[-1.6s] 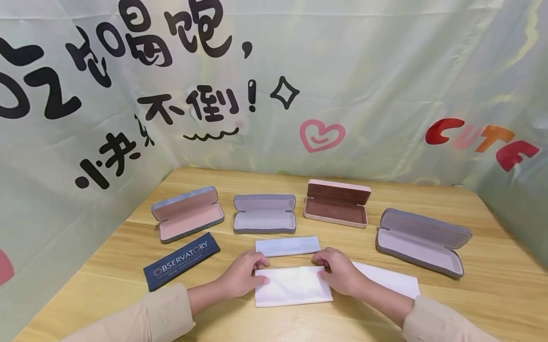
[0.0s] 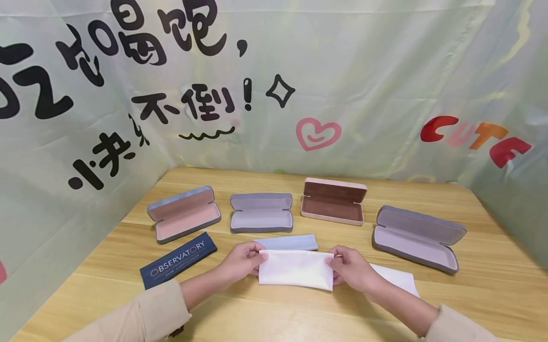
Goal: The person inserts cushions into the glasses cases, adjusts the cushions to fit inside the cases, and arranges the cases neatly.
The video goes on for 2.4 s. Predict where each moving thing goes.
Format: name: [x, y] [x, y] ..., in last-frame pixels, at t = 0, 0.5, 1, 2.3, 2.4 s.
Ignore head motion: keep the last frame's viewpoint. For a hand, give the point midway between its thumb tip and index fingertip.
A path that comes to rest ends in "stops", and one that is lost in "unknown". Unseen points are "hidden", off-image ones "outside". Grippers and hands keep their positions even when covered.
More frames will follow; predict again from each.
white folded cloth: [296, 269] [309, 262] [331, 252] [390, 242] [394, 241]
left hand: [272, 258] [287, 249] [307, 239] [364, 225] [367, 224]
right hand: [331, 263] [344, 259] [368, 250] [433, 243] [435, 242]

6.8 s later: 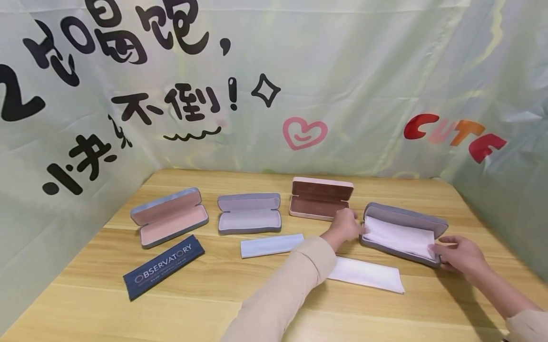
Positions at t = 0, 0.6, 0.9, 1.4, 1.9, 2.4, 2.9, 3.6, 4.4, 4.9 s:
white folded cloth: [399, 238] [399, 240] [395, 239] [391, 239] [387, 239] stops
dark gray glasses case: [403, 236] [402, 235] [399, 235] [395, 235] [391, 235] [389, 236] [389, 236] [387, 238] stops
left hand: [369, 225] [372, 236] [368, 237] [365, 237] [359, 235] stops
right hand: [443, 242] [439, 237] [435, 236] [432, 232] [428, 230] [428, 228] [423, 228] [421, 232] [425, 233] [423, 237]

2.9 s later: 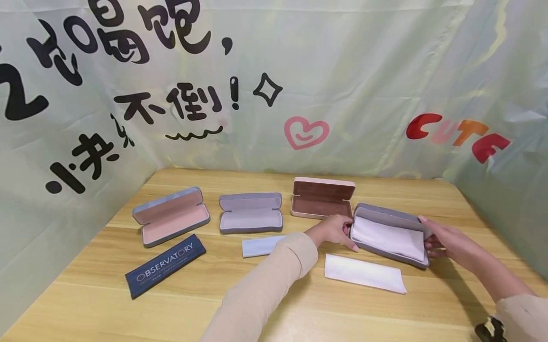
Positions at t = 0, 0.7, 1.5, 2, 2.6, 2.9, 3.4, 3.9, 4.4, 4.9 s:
dark gray glasses case: [390, 236] [389, 238] [389, 240] [388, 241] [389, 240] [390, 241] [393, 241] [400, 242] stops
left hand: [361, 236] [360, 236] [360, 236] [359, 235] [360, 236] [362, 235] [366, 241] [372, 243] [373, 240] [357, 233]
right hand: [426, 229] [423, 232] [427, 233] [425, 237] [417, 245] [419, 246] [425, 244] [430, 244] [431, 244] [428, 234]

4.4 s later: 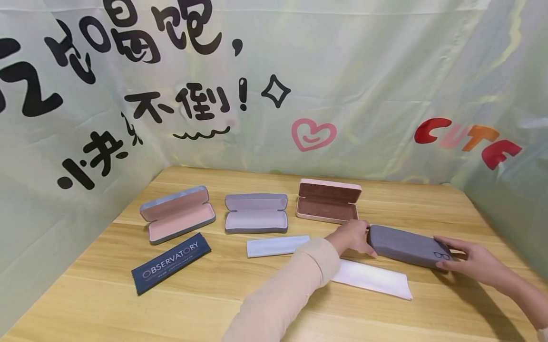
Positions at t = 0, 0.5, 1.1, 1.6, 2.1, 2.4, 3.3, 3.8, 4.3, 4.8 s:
white folded cloth: [371, 278] [371, 278] [371, 278] [370, 278] [370, 277] [369, 276] [369, 277] [368, 269] [365, 250] [354, 227]
left hand: [379, 244] [363, 236] [351, 253] [346, 264] [346, 266] [345, 265] [343, 262] [341, 256] [337, 239] [327, 219]
right hand: [438, 249] [436, 239] [412, 250] [398, 270] [396, 276] [397, 276] [405, 282] [404, 274] [401, 255] [388, 231]

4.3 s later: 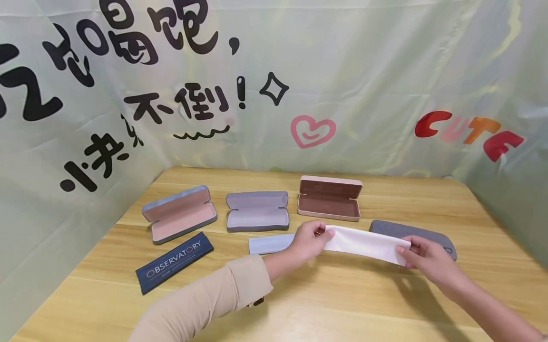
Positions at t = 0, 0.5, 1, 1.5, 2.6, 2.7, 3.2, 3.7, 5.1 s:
white folded cloth: [366, 245] [355, 223] [343, 211] [337, 204] [335, 204] [334, 204] [334, 205] [336, 206] [332, 209]
left hand: [338, 236] [327, 216] [318, 204] [314, 194] [315, 200] [314, 200] [313, 202] [314, 203] [312, 207]
right hand: [402, 249] [389, 227] [377, 215] [369, 207] [363, 205] [363, 206] [365, 206] [367, 207] [363, 210]

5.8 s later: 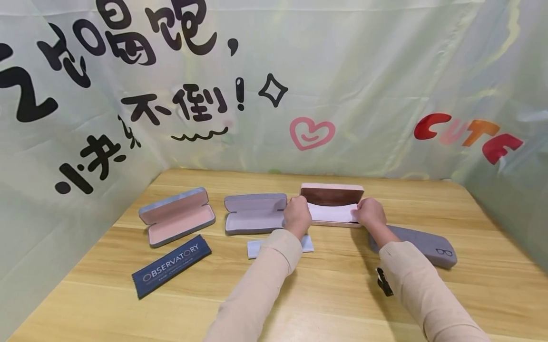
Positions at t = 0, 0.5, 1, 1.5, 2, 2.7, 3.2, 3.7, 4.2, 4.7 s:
right hand: [361, 214] [362, 217] [366, 212] [365, 198] [364, 190] [364, 187] [365, 190] stops

